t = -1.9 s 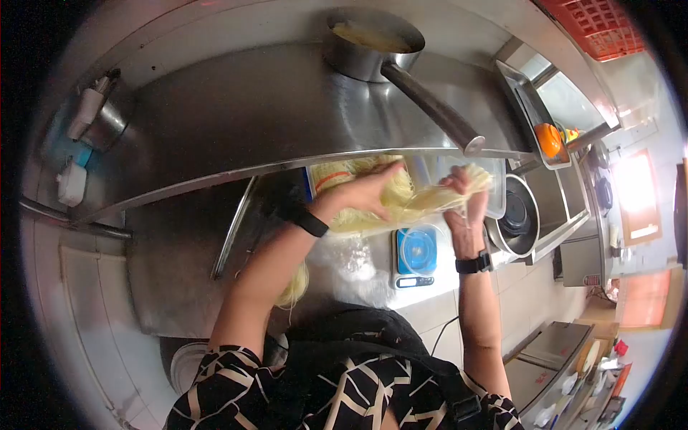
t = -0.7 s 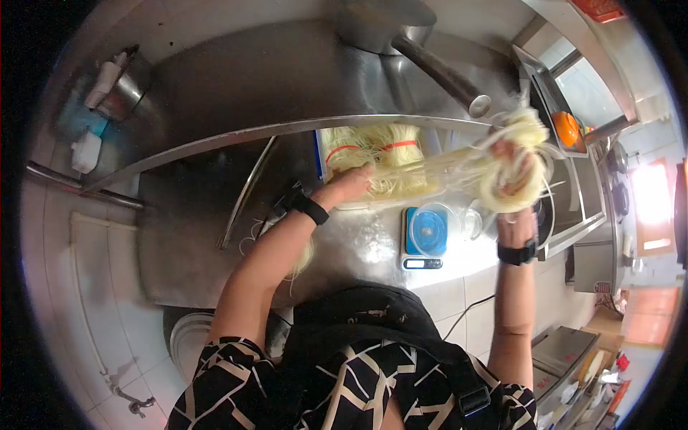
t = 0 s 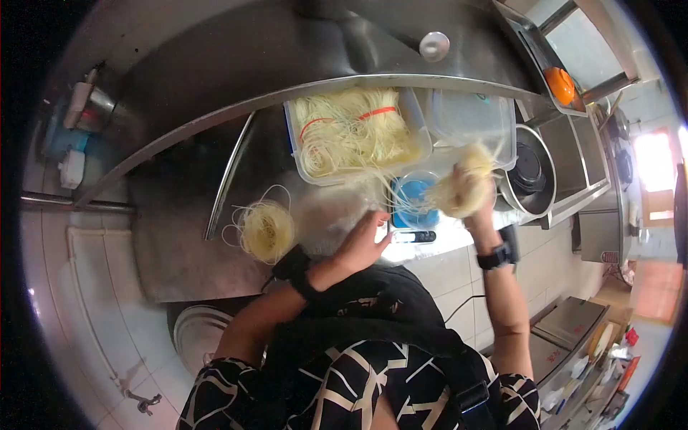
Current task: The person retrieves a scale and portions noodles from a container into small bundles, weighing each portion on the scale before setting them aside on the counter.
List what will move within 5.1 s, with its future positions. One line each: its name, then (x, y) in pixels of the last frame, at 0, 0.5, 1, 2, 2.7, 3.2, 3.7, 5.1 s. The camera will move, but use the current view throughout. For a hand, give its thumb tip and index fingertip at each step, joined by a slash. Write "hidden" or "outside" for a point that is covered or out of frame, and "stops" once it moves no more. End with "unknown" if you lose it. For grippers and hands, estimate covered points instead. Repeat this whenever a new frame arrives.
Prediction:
bunch of pale yellow noodles: (464, 185) (430, 197) (445, 193) (436, 201) (430, 213) (430, 213) (438, 205) (424, 199)
left hand: (389, 232)/(384, 208) (414, 202)/(406, 176) (413, 214)/(414, 196) (409, 213)/(421, 190) (407, 207)/(427, 190) (409, 244)/(402, 241) (415, 212)/(409, 208) (408, 223)/(411, 210)
right hand: (463, 179)/(463, 164) (406, 214)/(409, 197) (406, 189)/(412, 170) (406, 221)/(401, 213) (422, 179)/(431, 170) (421, 174)/(427, 169) (418, 224)/(414, 216) (421, 218)/(418, 208)

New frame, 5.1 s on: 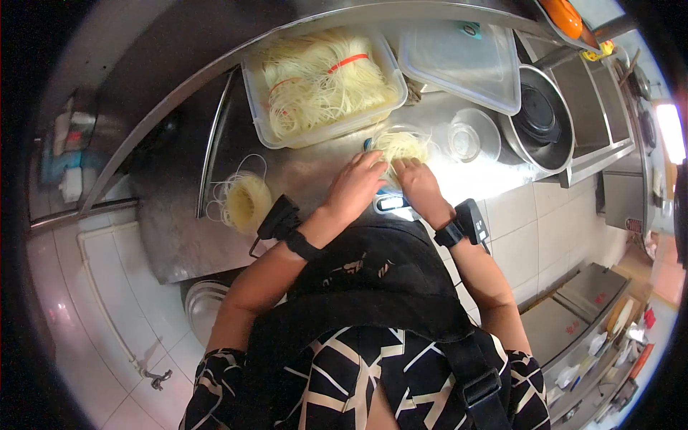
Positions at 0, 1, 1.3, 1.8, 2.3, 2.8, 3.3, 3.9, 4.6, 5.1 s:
bunch of pale yellow noodles: (400, 152) (392, 165) (392, 165) (392, 165) (392, 165) (392, 165) (396, 156) stops
few loose noodle strands: hidden hidden hidden (296, 65) (365, 82) (454, 94) (397, 160) hidden hidden hidden
left hand: (383, 182)/(385, 166) (303, 153)/(305, 144) (243, 164)/(245, 158) (299, 114)/(310, 98) (339, 67)/(355, 39) (346, 172)/(355, 163) (375, 184)/(373, 182) (377, 198)/(373, 198) (384, 164)/(384, 164) (371, 163)/(373, 161)
right hand: (403, 174)/(399, 163) (338, 108)/(338, 103) (288, 108)/(289, 99) (290, 54)/(293, 59) (337, 94)/(332, 83) (463, 110)/(453, 116) (394, 174)/(394, 170) (393, 170)/(393, 167) (409, 175)/(410, 167) (424, 184)/(408, 165)

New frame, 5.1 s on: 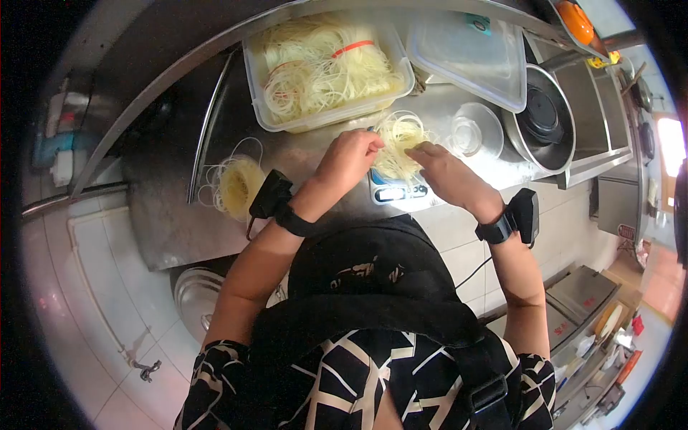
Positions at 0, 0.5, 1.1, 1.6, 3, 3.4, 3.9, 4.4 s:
long looped noodle strands: hidden hidden hidden hidden hidden (445, 22) (450, 26) (625, 160)
left hand: (373, 151)/(376, 148) (345, 166)/(341, 163) (403, 174)/(413, 153) (386, 173)/(393, 159) (276, 101)/(259, 71) (303, 71)/(316, 72) (362, 53)/(377, 26) (328, 92)/(353, 92)
right hand: (428, 175)/(411, 155) (459, 179)/(452, 174) (446, 171)/(438, 166) (399, 154)/(399, 144) (305, 72)/(306, 68) (451, 13)/(431, 21) (442, 30)/(417, 36) (628, 156)/(607, 165)

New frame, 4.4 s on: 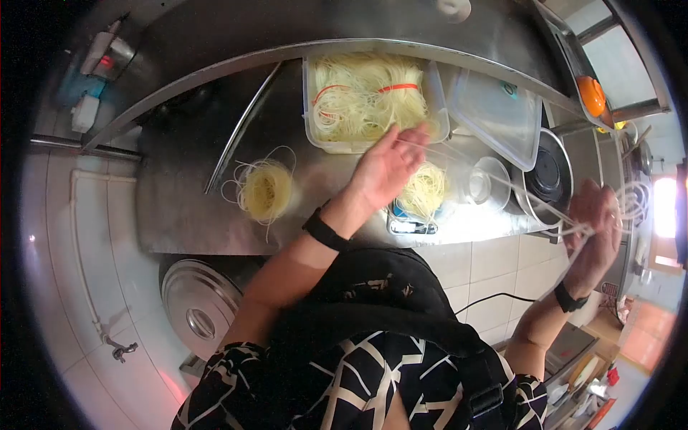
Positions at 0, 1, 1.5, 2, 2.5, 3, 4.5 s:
long looped noodle strands: (607, 213) (502, 200) (498, 176) (523, 192) (429, 185) hidden hidden
left hand: (392, 127)/(413, 132) (513, 180)/(506, 173) (403, 212)/(394, 185) (427, 240)/(428, 228) (426, 189)/(419, 185) (422, 187)/(422, 183) (384, 198)/(378, 185)
right hand: (610, 209)/(595, 216) (492, 193)/(479, 191) (496, 166)/(490, 166) (525, 179)/(520, 174) (423, 203)/(421, 195) (451, 179)/(456, 169) (438, 154)/(441, 149)

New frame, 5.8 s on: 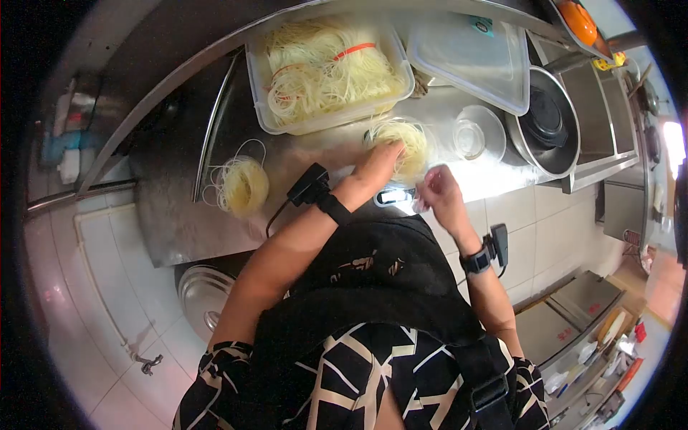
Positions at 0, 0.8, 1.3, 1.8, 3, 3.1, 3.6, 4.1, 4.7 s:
small pinch of noodle strands: hidden hidden hidden hidden hidden hidden (274, 79) (362, 36) hidden
left hand: (399, 153)/(399, 154) (385, 151)/(376, 119) (382, 158)/(400, 139) (333, 177)/(341, 159) (264, 133)/(269, 127) (265, 133)/(269, 129) (287, 95)/(277, 77) (351, 39)/(380, 49) (349, 184)/(353, 178)
right hand: (418, 184)/(426, 178) (394, 147)/(391, 139) (438, 141)/(423, 133) (327, 92)/(327, 85) (322, 103)/(321, 100) (319, 99)/(317, 98) (278, 77)/(281, 77) (374, 78)/(363, 64) (420, 143)/(421, 144)

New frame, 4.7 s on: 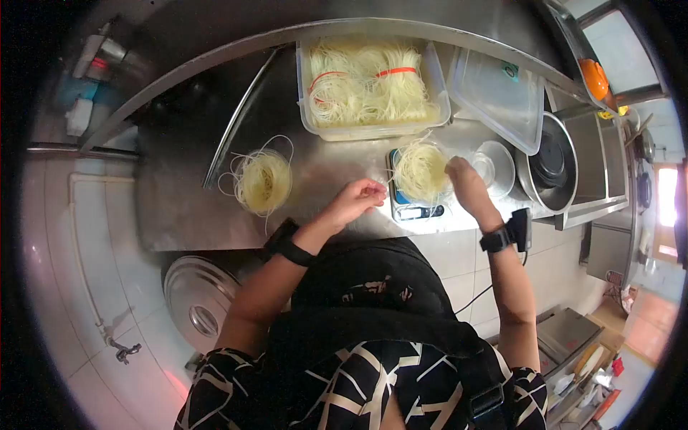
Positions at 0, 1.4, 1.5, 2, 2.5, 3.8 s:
bunch of pale yellow noodles: (420, 172) (419, 167) (422, 171) (417, 172) (419, 171) (342, 176)
clear round plastic bowl: (423, 175) (420, 174) (422, 176) (418, 177) (420, 174) (347, 180)
left hand: (383, 194)/(385, 190) (402, 185)/(398, 177) (402, 184)/(398, 176) (396, 185)/(394, 174) (398, 183)/(396, 174) (325, 200)/(322, 179)
right hand: (450, 168)/(450, 169) (431, 186)/(424, 161) (459, 175)/(456, 158) (462, 173)/(458, 167) (443, 159)/(441, 146) (339, 204)/(326, 191)

